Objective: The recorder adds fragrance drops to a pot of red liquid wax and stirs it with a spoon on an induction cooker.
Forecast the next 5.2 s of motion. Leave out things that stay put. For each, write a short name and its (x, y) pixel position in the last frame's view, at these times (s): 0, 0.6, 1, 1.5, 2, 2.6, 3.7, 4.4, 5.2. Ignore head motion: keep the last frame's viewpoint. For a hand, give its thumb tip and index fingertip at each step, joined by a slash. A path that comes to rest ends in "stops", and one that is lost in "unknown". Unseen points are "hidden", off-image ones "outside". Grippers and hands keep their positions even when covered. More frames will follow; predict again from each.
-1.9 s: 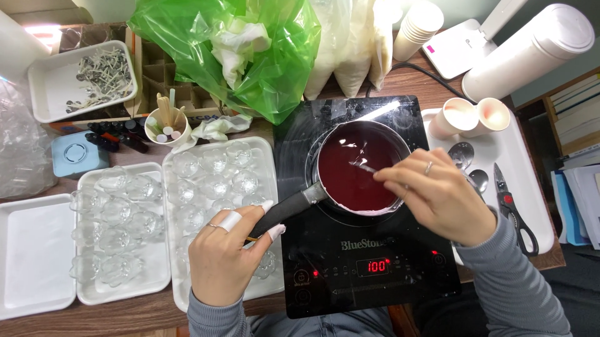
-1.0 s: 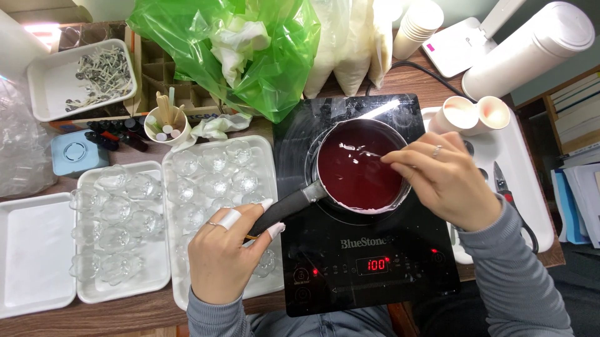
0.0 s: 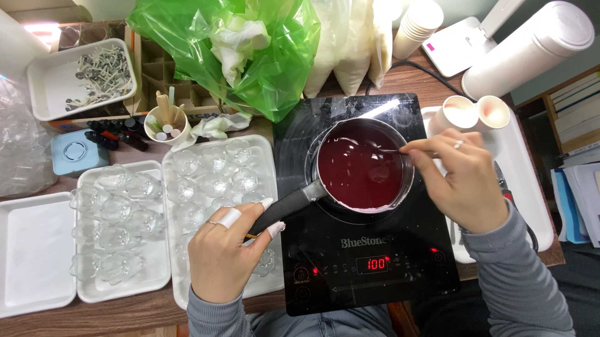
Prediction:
long metal spoon: (397, 151) (368, 175) (410, 177) (371, 169) (382, 196) (406, 159) (393, 140) (391, 194) (398, 184)
right hand: (409, 157)/(405, 151) (383, 175)/(374, 172) (422, 184)/(413, 182) (386, 172)/(378, 167) (396, 198)/(387, 196) (417, 159)/(414, 153) (402, 127)/(400, 131) (400, 196)/(393, 196) (407, 177)/(407, 176)

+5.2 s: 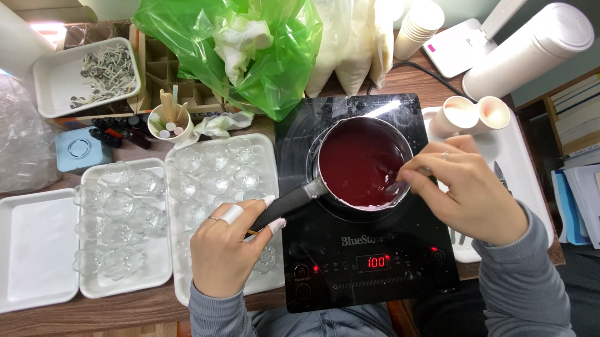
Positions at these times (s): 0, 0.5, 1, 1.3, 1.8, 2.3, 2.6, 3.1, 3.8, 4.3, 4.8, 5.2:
long metal spoon: (399, 181) (378, 147) (365, 162) (375, 198) (373, 152) (386, 184) (370, 157) (377, 143) (379, 171) (398, 164) (364, 161) (402, 150)
right hand: (408, 173)/(408, 173) (386, 153)/(379, 150) (374, 164)/(367, 161) (390, 201)/(379, 201) (386, 160)/(376, 156) (399, 177)/(393, 182) (378, 157)/(371, 156) (394, 139)/(386, 141) (395, 176)/(388, 174) (406, 162)/(406, 162) (373, 162)/(366, 164) (404, 144)/(406, 146)

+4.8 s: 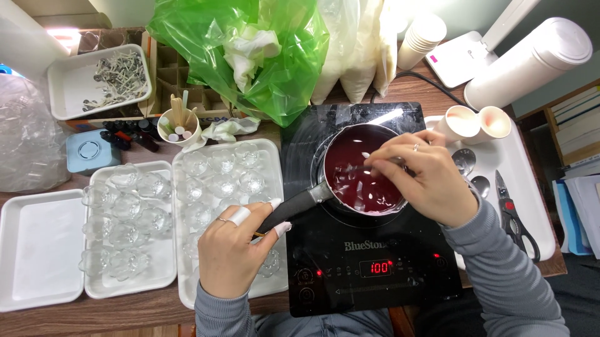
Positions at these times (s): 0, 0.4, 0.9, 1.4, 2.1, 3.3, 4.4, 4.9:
long metal spoon: (369, 166) (406, 155) (369, 162) (378, 192) (405, 182) (365, 168) (408, 167) (370, 164)
right hand: (378, 167)/(371, 169) (408, 149)/(410, 152) (377, 162)/(371, 160) (396, 191)/(386, 196) (416, 172)/(414, 176) (375, 169)/(368, 166) (416, 159)/(414, 163) (381, 164)/(372, 166)

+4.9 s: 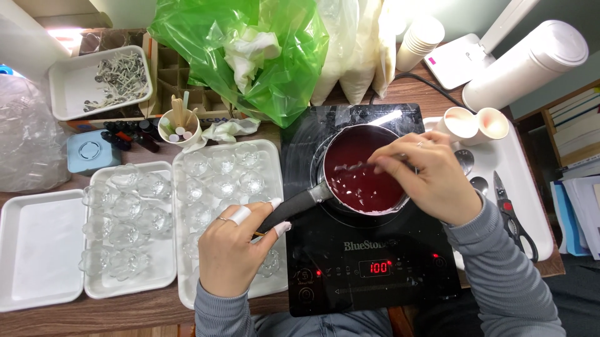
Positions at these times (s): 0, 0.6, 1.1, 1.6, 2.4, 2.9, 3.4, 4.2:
long metal spoon: (370, 164) (369, 166) (394, 177) (404, 160) (399, 156) (376, 180) (404, 158) (404, 145)
right hand: (381, 164)/(372, 166) (380, 168)/(373, 166) (406, 176)/(401, 180) (411, 158)/(410, 156) (409, 152)/(404, 153) (390, 182)/(381, 180) (420, 143)/(413, 150) (424, 129)/(415, 134)

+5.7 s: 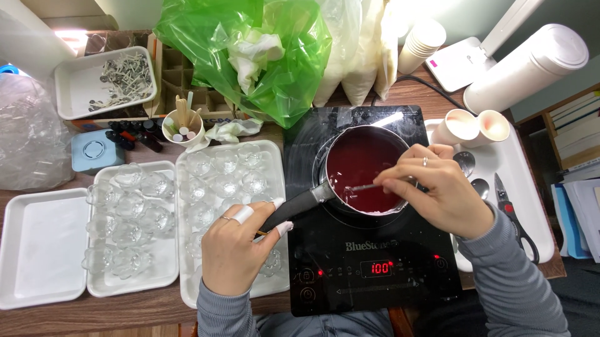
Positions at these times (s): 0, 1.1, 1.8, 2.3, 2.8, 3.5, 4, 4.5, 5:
long metal spoon: (374, 185) (375, 173) (383, 165) (399, 186) (396, 163) (394, 161) (374, 166) (373, 178) (408, 167)
right hand: (386, 187)/(377, 185) (386, 173)/(379, 172) (391, 166)/(388, 162) (412, 187)/(406, 189) (403, 167)/(402, 165) (405, 151)/(399, 156) (384, 167)/(377, 163) (383, 181)/(376, 181) (419, 167)/(418, 166)

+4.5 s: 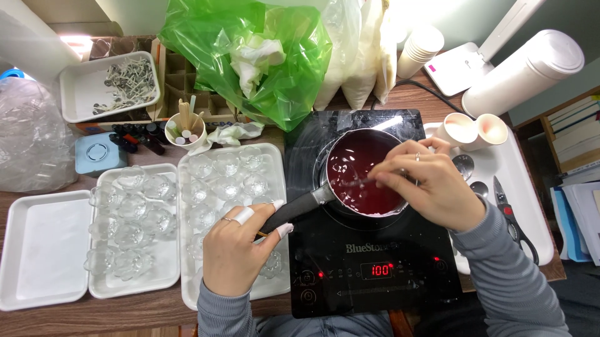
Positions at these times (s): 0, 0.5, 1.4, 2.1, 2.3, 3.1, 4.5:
long metal spoon: (370, 179) (405, 169) (411, 152) (398, 197) (400, 171) (412, 187) (414, 199)
right hand: (381, 182)/(374, 182) (415, 168)/(414, 167) (415, 142)/(416, 145) (405, 194)/(398, 196) (410, 171)/(408, 171) (447, 196)/(442, 198) (458, 227)/(449, 216)

